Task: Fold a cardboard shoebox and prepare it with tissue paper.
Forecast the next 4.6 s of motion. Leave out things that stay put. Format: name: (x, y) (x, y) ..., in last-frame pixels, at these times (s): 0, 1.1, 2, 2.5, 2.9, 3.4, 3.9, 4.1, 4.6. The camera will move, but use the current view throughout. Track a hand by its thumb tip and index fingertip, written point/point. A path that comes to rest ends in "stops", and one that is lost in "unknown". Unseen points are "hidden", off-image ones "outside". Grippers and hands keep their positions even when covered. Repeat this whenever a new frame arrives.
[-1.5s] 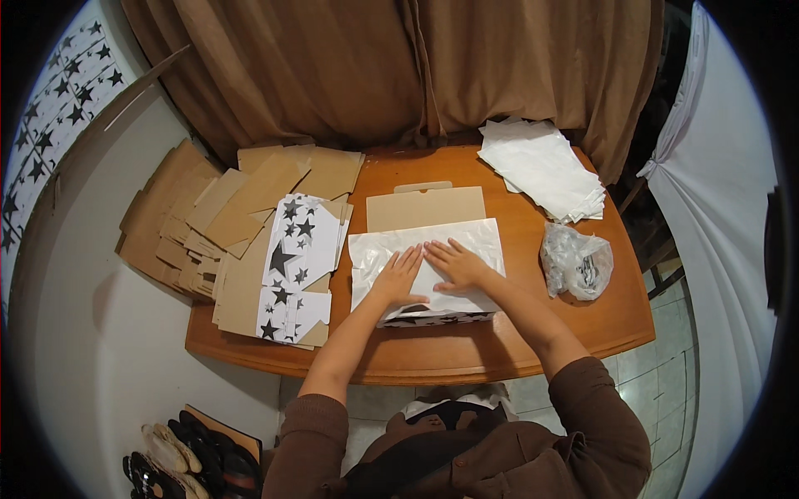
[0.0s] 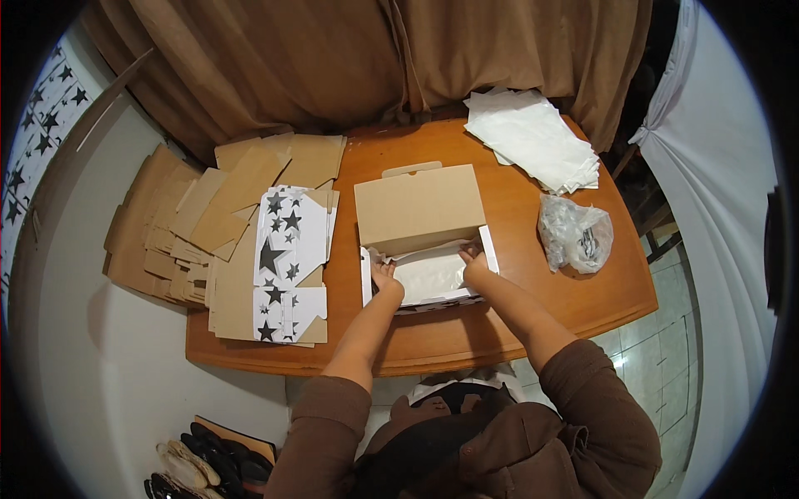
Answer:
small silica gel packet: hidden hidden hidden (531, 245) (442, 256) (399, 265) (410, 294) stops
left hand: (373, 278)/(375, 259) (572, 268)/(574, 255) (568, 261)/(566, 253) (555, 242)/(550, 240) (443, 251)/(440, 247) (347, 296)/(346, 292) (377, 302)/(367, 307) (375, 303)/(368, 307) (372, 299)/(364, 289)
right hand: (457, 249)/(465, 242) (577, 251)/(577, 248) (569, 256)/(566, 254) (562, 240)/(560, 239) (466, 247)/(460, 245) (399, 256)/(394, 253) (370, 258)/(369, 260) (367, 259)/(365, 260) (391, 255)/(379, 254)

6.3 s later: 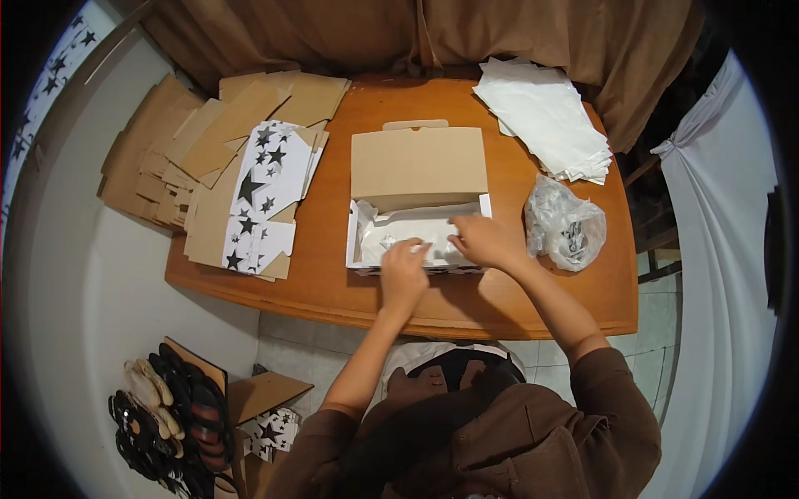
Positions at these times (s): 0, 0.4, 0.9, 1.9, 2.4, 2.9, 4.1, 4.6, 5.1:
left hand: (424, 263)/(432, 247) (400, 264)/(389, 244) (409, 278)/(383, 241) (412, 276)/(384, 242) (425, 269)/(388, 240) (420, 268)/(386, 238) (375, 171)/(381, 144) (376, 232)/(394, 218) (388, 261)/(400, 241)
right hand: (450, 239)/(457, 230) (388, 251)/(389, 252) (385, 258)/(380, 260) (392, 249)/(391, 257) (425, 245)/(420, 250) (419, 240)/(419, 240) (447, 158)/(441, 152) (442, 242)/(443, 218) (444, 255)/(432, 232)

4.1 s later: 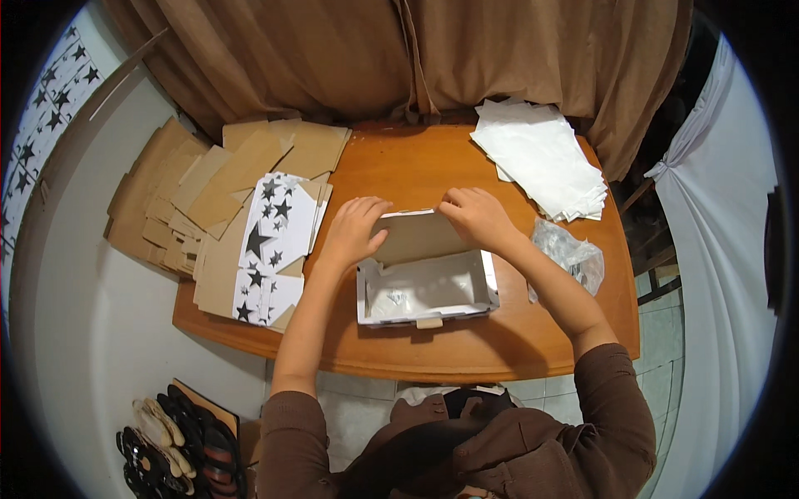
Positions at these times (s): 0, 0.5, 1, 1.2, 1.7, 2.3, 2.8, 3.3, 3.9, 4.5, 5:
left hand: (384, 231)/(389, 205) (386, 289)/(403, 275) (397, 315)/(409, 296) (402, 315)/(407, 296) (400, 312)/(406, 299) (407, 317)/(407, 309) (407, 317)/(407, 312) (424, 327)/(423, 318) (426, 321)/(424, 315) (420, 322)/(424, 313) (433, 313)/(427, 289)
right hand: (452, 217)/(446, 212) (449, 297)/(449, 273) (451, 307)/(440, 286) (451, 307)/(440, 286) (451, 308)/(445, 290) (461, 309)/(463, 303) (460, 308)/(464, 305) (452, 319)/(451, 309) (448, 324)/(441, 317) (442, 325)/(441, 314) (445, 291)/(439, 282)

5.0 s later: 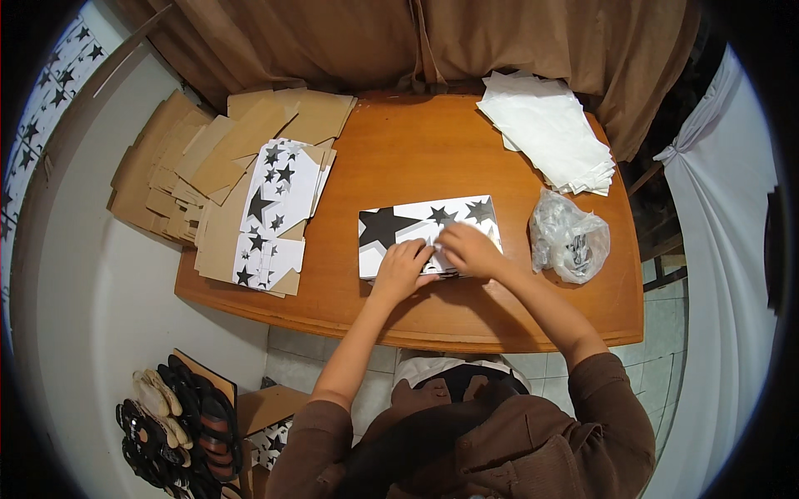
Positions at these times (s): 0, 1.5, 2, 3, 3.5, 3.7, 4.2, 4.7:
star-patterned shoebox: (428, 240) (452, 239) (470, 244) (267, 371) outside outside hidden hidden
left hand: (434, 276)/(428, 251) (427, 316)/(422, 280) (457, 319)/(419, 272) (317, 399)/(282, 391) outside outside unknown
right hand: (446, 253)/(441, 244) (491, 278)/(494, 257) (510, 255)/(509, 225) (337, 377)/(302, 383) outside outside unknown

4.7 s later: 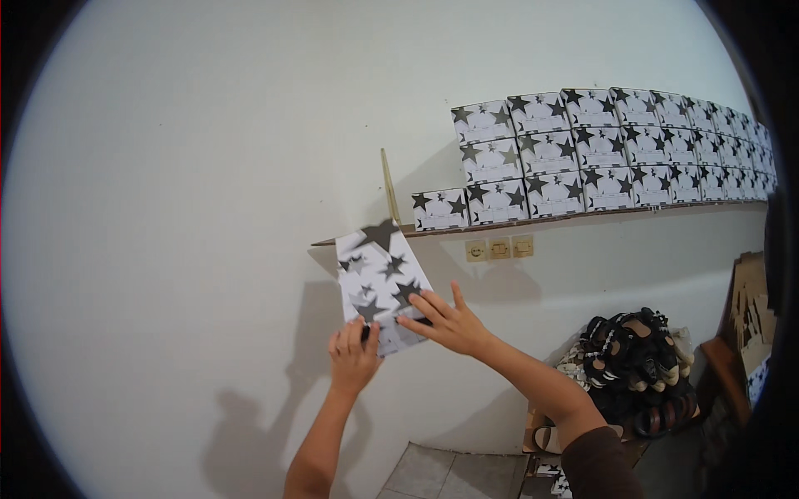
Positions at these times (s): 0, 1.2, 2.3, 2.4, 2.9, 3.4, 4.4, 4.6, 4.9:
star-patterned shoebox: (383, 284) (430, 168) (431, 172) (431, 172) (431, 172) hidden hidden hidden hidden
left hand: (376, 344)/(375, 323) (434, 215)/(410, 182) (600, 348)/(602, 329) (636, 381)/(641, 362) outside/(677, 490) unknown
right hand: (427, 321)/(398, 316) (440, 206)/(433, 180) (605, 352)/(606, 332) (639, 385)/(644, 370) unknown

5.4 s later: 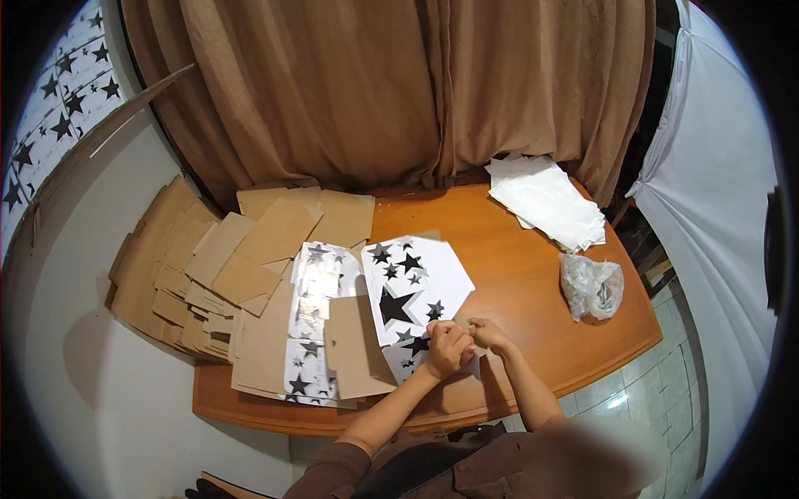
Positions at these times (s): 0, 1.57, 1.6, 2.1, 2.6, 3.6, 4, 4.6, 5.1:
star-patterned shoebox: (399, 312) (507, 285) (506, 285) (499, 285) (497, 298) (507, 293) (502, 291) (497, 289) (496, 288)
left hand: (474, 344)/(468, 343) (483, 304)/(466, 284) (479, 303)/(464, 282) (469, 312)/(463, 280) (473, 327)/(466, 297) (487, 344)/(487, 330) (493, 315)/(489, 306) (491, 320)/(478, 316) (490, 314)/(483, 310)
right hand: (464, 332)/(463, 329) (534, 300)/(539, 292) (532, 303)/(537, 294) (499, 323)/(508, 290) (493, 312)/(504, 290) (500, 294)/(508, 285) (509, 286)/(511, 279) stops

